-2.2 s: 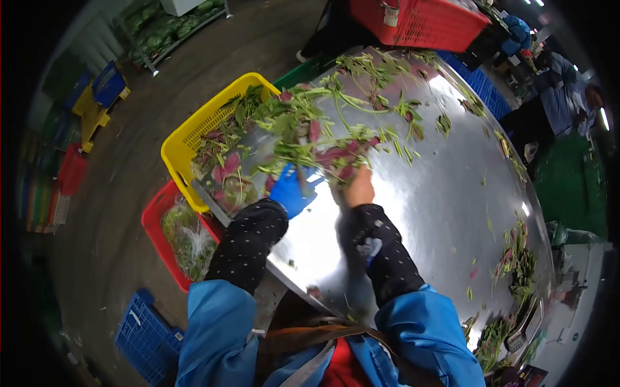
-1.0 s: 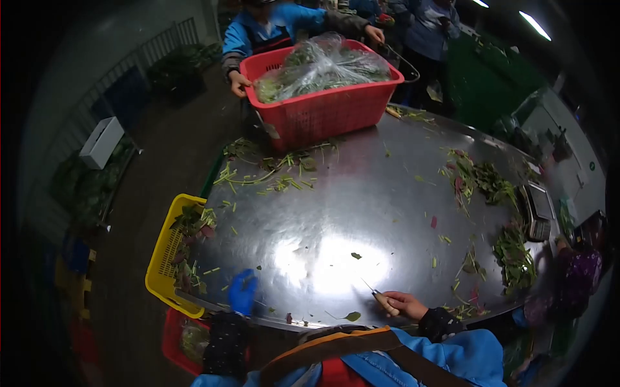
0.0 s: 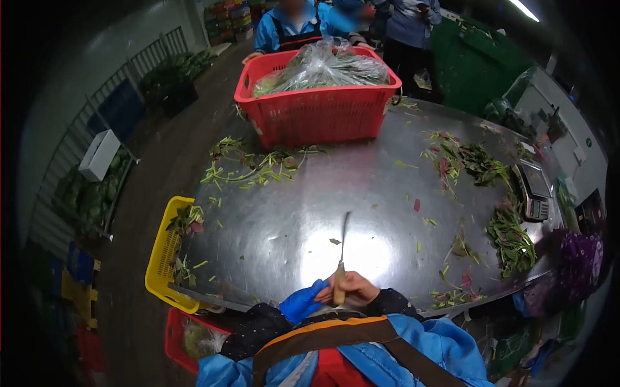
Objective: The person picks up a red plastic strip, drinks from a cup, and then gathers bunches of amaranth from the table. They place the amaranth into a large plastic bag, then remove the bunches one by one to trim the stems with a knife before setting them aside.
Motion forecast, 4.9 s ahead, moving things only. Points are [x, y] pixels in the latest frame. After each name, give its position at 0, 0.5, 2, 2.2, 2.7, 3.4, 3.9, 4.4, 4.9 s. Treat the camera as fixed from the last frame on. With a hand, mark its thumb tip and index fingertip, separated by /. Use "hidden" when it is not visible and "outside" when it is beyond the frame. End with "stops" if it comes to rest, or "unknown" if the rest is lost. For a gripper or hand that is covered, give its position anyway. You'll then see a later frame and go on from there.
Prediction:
curved knife with wooden handle: [341, 262] [455, 277] [440, 273] [441, 275] [433, 281] [356, 286] stops
large clear plastic bag of amaranth: [323, 72] [323, 72] [323, 72] [323, 72] [323, 72] [323, 72] [334, 129] [332, 142] [343, 176]
left hand: [314, 281]/[332, 293] [239, 281]/[231, 276] [235, 288]/[233, 282] [234, 288]/[233, 282] [236, 288]/[234, 283] [253, 232]/[239, 223] [250, 169]/[261, 171] [254, 176]/[264, 178] [264, 198]/[271, 198]
right hand: [342, 282]/[333, 286] [441, 284]/[447, 284] [437, 287]/[444, 285] [437, 288]/[445, 285] [428, 285]/[436, 278] [424, 154]/[426, 152] [406, 143]/[404, 149] [415, 216]/[418, 218] [429, 220]/[430, 219]

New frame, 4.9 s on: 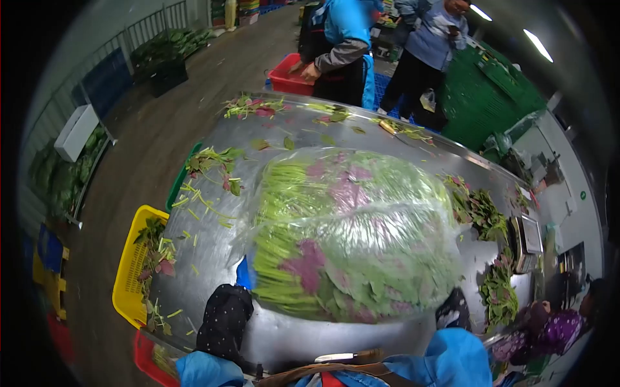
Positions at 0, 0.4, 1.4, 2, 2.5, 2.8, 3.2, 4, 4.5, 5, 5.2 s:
large clear plastic bag of amaranth: [354, 235] [362, 248] [383, 258] [365, 270] [410, 284] [408, 255] [405, 227] [397, 232] [395, 222] [416, 219] [416, 219]
left hand: [253, 250]/[261, 248] [219, 247]/[218, 240] [378, 261]/[369, 242] [266, 362]/[252, 361] [284, 243]/[269, 220] [282, 166]/[281, 160] [272, 122]/[297, 109] [247, 233]/[244, 224] [247, 223]/[246, 218] [229, 245]/[224, 236] [244, 300]/[237, 290]
right hand: [430, 278]/[430, 276] [430, 200]/[439, 183] [380, 244]/[381, 233] [420, 335]/[419, 330] [473, 256]/[482, 245] [472, 214]/[478, 210] [471, 188]/[464, 181] [417, 248]/[416, 241] [407, 255]/[408, 248] [450, 253]/[450, 248] [469, 200]/[466, 199]

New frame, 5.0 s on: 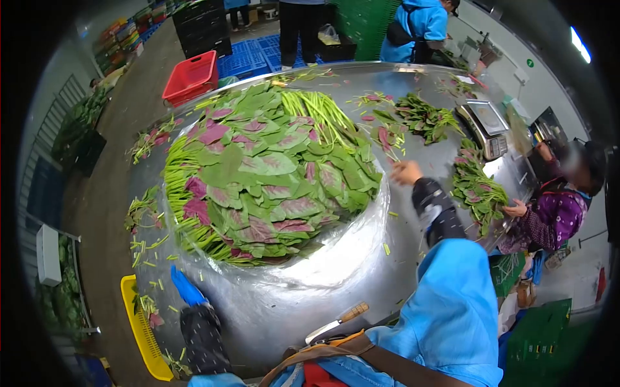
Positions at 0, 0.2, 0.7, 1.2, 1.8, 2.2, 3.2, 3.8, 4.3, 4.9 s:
bunch of amaranth: [337, 135] [337, 135] [305, 111] [307, 118] [348, 160] [410, 187] [214, 360] [236, 352] [257, 345] [268, 349]
bunch of amaranth: hidden hidden hidden hidden hidden hidden hidden hidden [229, 386] outside
left hand: [178, 273]/[173, 267] [212, 314]/[203, 308] [243, 339]/[226, 330] [242, 337]/[226, 328] [242, 336]/[226, 329] [242, 336]/[226, 328] [270, 382]/[272, 367] [278, 366]/[276, 352] [285, 372]/[282, 360] [223, 373]/[220, 363]
right hand: [392, 172]/[391, 168] [373, 111]/[374, 111] [288, 108]/[321, 93] [286, 112]/[318, 96] [337, 113]/[341, 107] [429, 155]/[420, 150] [259, 366]/[251, 384] [270, 358]/[266, 349] [284, 362]/[281, 358] [300, 364]/[297, 352]

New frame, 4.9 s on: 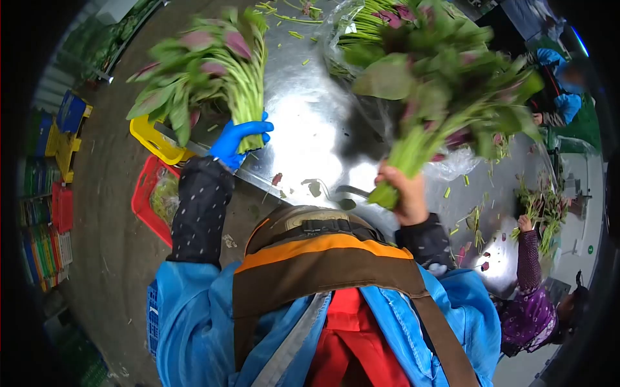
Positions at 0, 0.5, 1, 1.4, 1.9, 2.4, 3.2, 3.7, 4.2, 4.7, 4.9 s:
bunch of amaranth: [431, 106] [347, 136] [378, 113] [378, 194] [407, 182] [423, 178] [422, 213] [326, 133] [330, 138] [338, 132] [366, 103]
bunch of amaranth: [218, 82] [245, 100] stops
left hand: [262, 128]/[264, 121] [343, 170]/[350, 177] [330, 173]/[328, 166] [341, 160]/[343, 156] [278, 106]/[275, 80] [345, 161]/[344, 121] [333, 245]/[356, 217] [334, 194]/[342, 185] [330, 191]/[329, 184] [303, 170]/[316, 172] [273, 143]/[289, 143]
right hand: [384, 171]/[383, 163] [345, 178]/[339, 182] [433, 196]/[431, 162] [379, 230]/[349, 168] [405, 180]/[402, 161] [423, 202]/[402, 166] [407, 210]/[385, 187] [344, 184]/[341, 184] [336, 181]/[330, 181] [371, 170]/[366, 173] [423, 170]/[419, 172]

